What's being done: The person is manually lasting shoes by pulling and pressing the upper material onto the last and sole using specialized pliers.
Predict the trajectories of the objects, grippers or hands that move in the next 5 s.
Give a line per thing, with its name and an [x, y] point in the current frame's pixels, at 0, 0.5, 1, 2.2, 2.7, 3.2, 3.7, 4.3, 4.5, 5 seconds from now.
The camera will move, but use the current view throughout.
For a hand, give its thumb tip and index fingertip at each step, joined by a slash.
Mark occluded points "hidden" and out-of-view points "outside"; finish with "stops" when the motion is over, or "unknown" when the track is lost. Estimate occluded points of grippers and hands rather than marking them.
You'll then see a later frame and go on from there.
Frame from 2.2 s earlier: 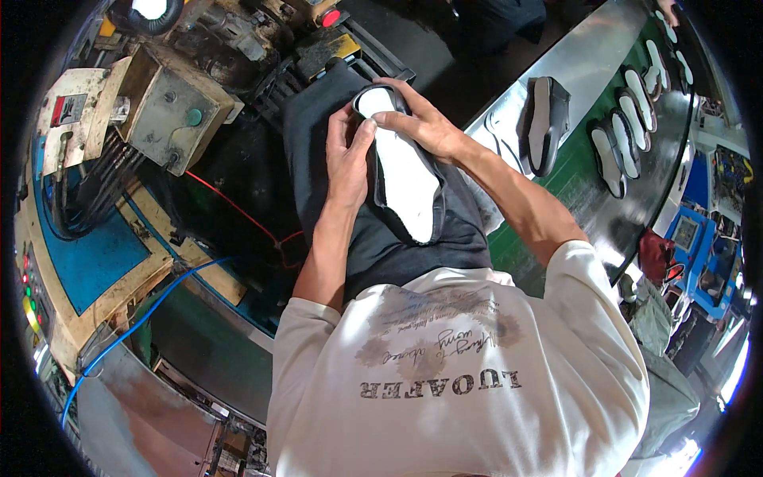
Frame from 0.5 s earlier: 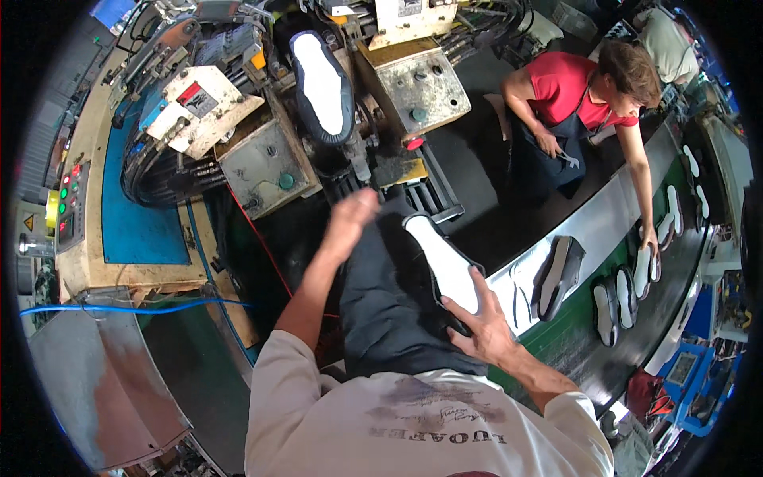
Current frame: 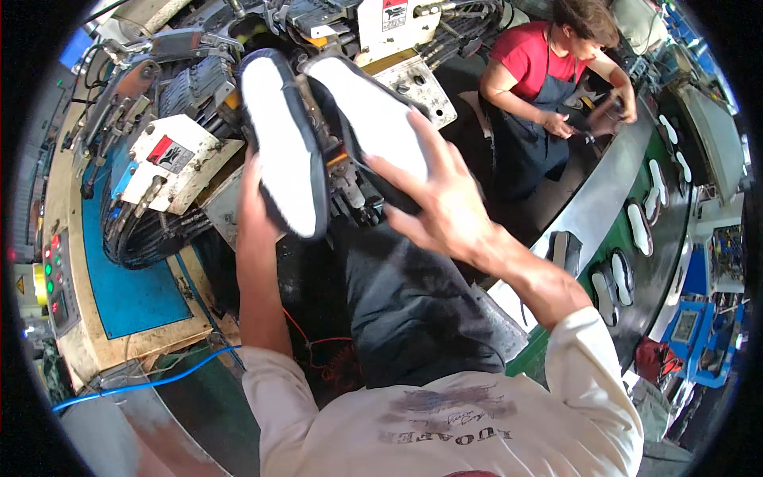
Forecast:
black shoe with white insole: [372, 125] [305, 107] [290, 90] hidden hidden hidden hidden hidden hidden hidden
black shoe with white insole: [284, 143] [270, 311] [329, 298] [375, 272] [418, 315] [424, 308] [418, 316] [449, 318] [460, 316] [462, 313]
metal lasting pliers: [524, 293] [524, 293] [524, 293] [524, 293] [524, 293] [521, 286] [438, 307] [488, 312] [480, 306] [483, 290]
left hand: [251, 157]/[274, 144] [251, 348]/[282, 304] [305, 318]/[335, 294] [383, 294]/[343, 255] [403, 326]/[385, 286] [430, 325]/[394, 294] [420, 337]/[386, 300] [447, 300]/[433, 258] [447, 309]/[432, 261] [446, 307]/[432, 263]
right hand: [395, 212]/[371, 161] [309, 173]/[293, 132] [297, 155]/[277, 114] [347, 255]/[371, 181] [466, 300]/[461, 285] [521, 300]/[529, 291] [462, 317]/[462, 305] [487, 332]/[488, 336] [482, 324]/[483, 331] [477, 295]/[467, 302]

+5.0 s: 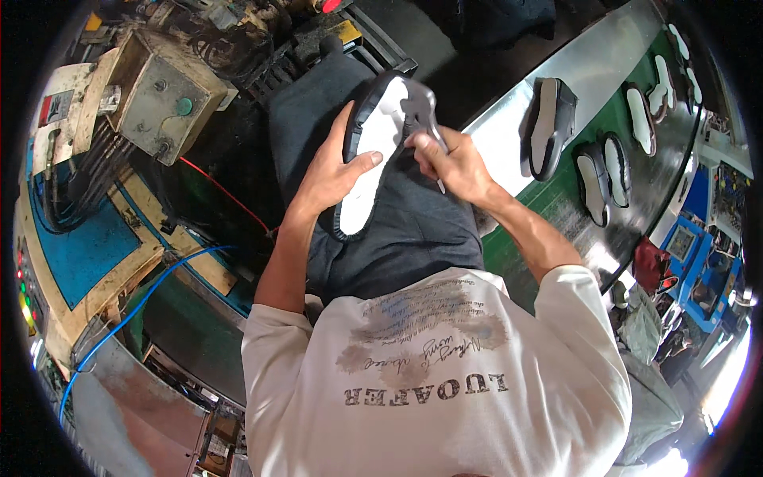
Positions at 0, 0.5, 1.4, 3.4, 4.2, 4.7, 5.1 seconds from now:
black shoe with white insole: hidden hidden [140, 9] outside [335, 139] [338, 145] [333, 148]
black shoe with white insole: [372, 155] [369, 155] [373, 168] [181, 323] stops
metal lasting pliers: [426, 129] [398, 143] [399, 132] [392, 134] [422, 126] [361, 87] [362, 76]
left hand: [379, 158]/[355, 104] [377, 157]/[349, 105] [377, 174]/[359, 125] [142, 4]/outside [362, 181]/[310, 134] [356, 192]/[312, 142] [352, 192]/[306, 143]
right hand: [418, 137]/[410, 150] [404, 169]/[428, 180] [427, 159]/[433, 140] [384, 140]/[389, 157] [405, 175]/[405, 144] [372, 108]/[372, 87] [369, 102]/[372, 84]

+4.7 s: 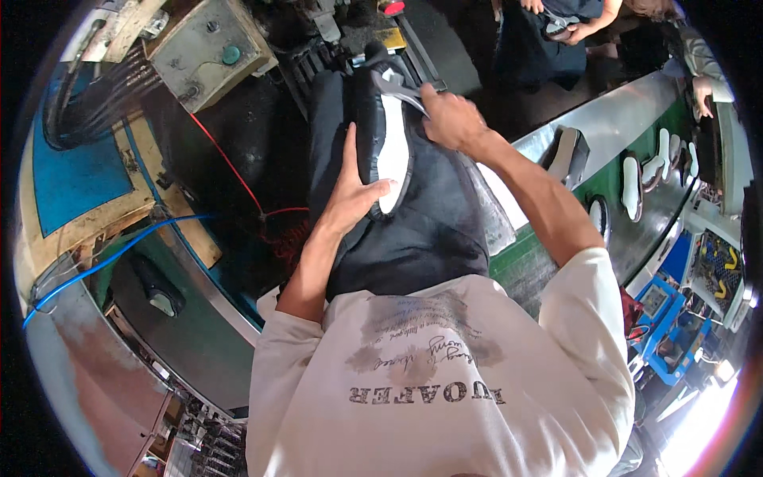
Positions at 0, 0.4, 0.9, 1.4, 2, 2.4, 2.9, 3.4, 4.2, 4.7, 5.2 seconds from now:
black shoe with white insole: [386, 137] [379, 136] [388, 131] [403, 134] [465, 180] [442, 177] [430, 172] [304, 192] [138, 295] [155, 290] [155, 290]
black shoe with white insole: [574, 233] [574, 233] [574, 233] [574, 233] [574, 233] [574, 233] [574, 233] hidden hidden [561, 247] [571, 256]
metal lasting pliers: [402, 92] [403, 80] [491, 111] [489, 125] [509, 184] stops
left hand: [390, 187]/[355, 128] [385, 187]/[350, 127] [397, 201]/[365, 135] [389, 208]/[370, 140] [405, 240]/[411, 172] [432, 177]/[405, 144] [432, 152]/[418, 141] [338, 218]/[306, 173] [183, 276]/[177, 270] [167, 242]/[162, 237] [495, 189]/[501, 152]
right hand: [424, 112]/[430, 93] [422, 106]/[429, 90] [476, 135]/[483, 125] [478, 153]/[487, 147] [490, 158]/[459, 122] [447, 136]/[431, 118] [454, 161]/[466, 102] [395, 102]/[392, 76] [556, 153]/[553, 146] [546, 280]/[573, 269] [558, 262]/[558, 251]

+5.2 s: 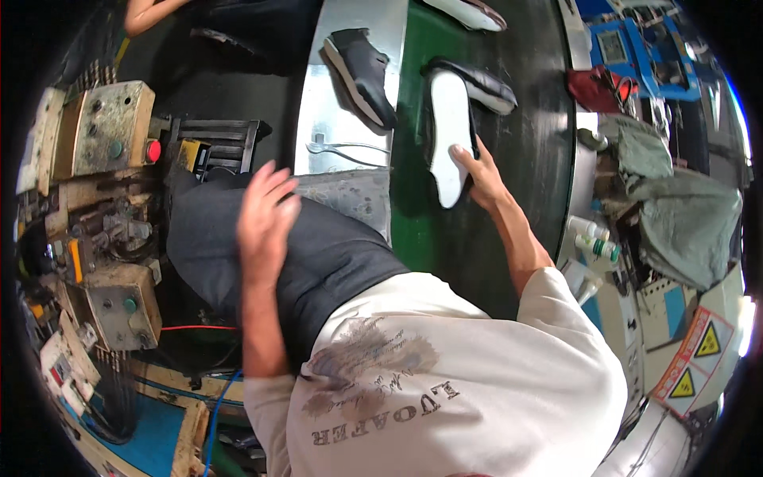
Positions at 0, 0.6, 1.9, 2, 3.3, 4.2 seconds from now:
black shoe with white insole: [451, 134] [189, 304] [193, 303] [195, 299] [195, 278] [209, 262]
metal lasting pliers: [346, 151] [346, 151] [346, 151] [346, 151] hidden [262, 173]
left hand: [286, 207]/[267, 171] [180, 270]/[167, 232] [182, 254]/[173, 233] [183, 250]/[175, 230] [242, 255]/[215, 239] [234, 256]/[208, 265]
right hand: [453, 147]/[453, 131] [251, 240]/[248, 202] [205, 273]/[169, 221] [205, 269]/[173, 217] [183, 218]/[180, 184] [277, 177]/[296, 185]

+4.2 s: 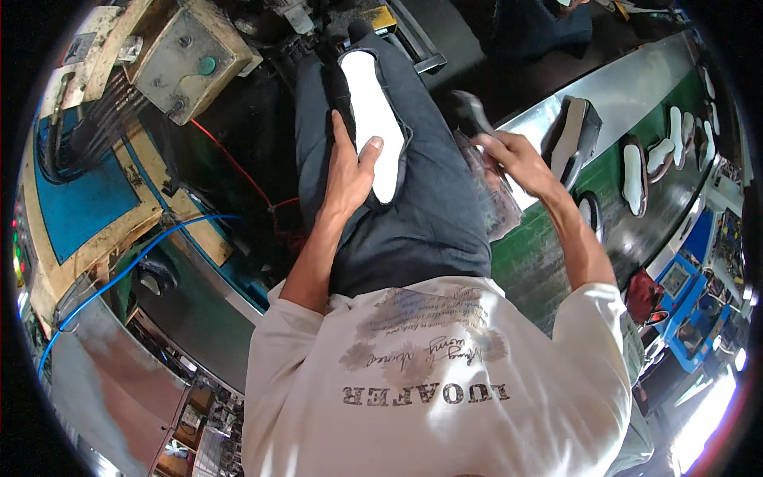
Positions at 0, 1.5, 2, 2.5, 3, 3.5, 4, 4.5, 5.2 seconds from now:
black shoe with white insole: [373, 125] [372, 123] [375, 124] [371, 122] [369, 127] [318, 144] [387, 118] stops
metal lasting pliers: [479, 123] [385, 134] [392, 144] [362, 139] [353, 137] [416, 120] [419, 155] [412, 148] [420, 113]
left hand: [377, 141]/[333, 117] [391, 169]/[339, 132] [364, 150]/[346, 127] [378, 166]/[347, 125] [384, 179]/[347, 124] [281, 97]/[267, 48] [396, 179]/[346, 120] [380, 146]/[361, 114] [378, 107]/[370, 88]
right hand: [482, 138]/[477, 155] [424, 151]/[441, 150] [425, 155]/[448, 155] [394, 159]/[416, 153] [388, 146]/[402, 141] [436, 125]/[447, 141] [436, 165]/[442, 148] [432, 163]/[447, 155] [433, 134]/[450, 131]

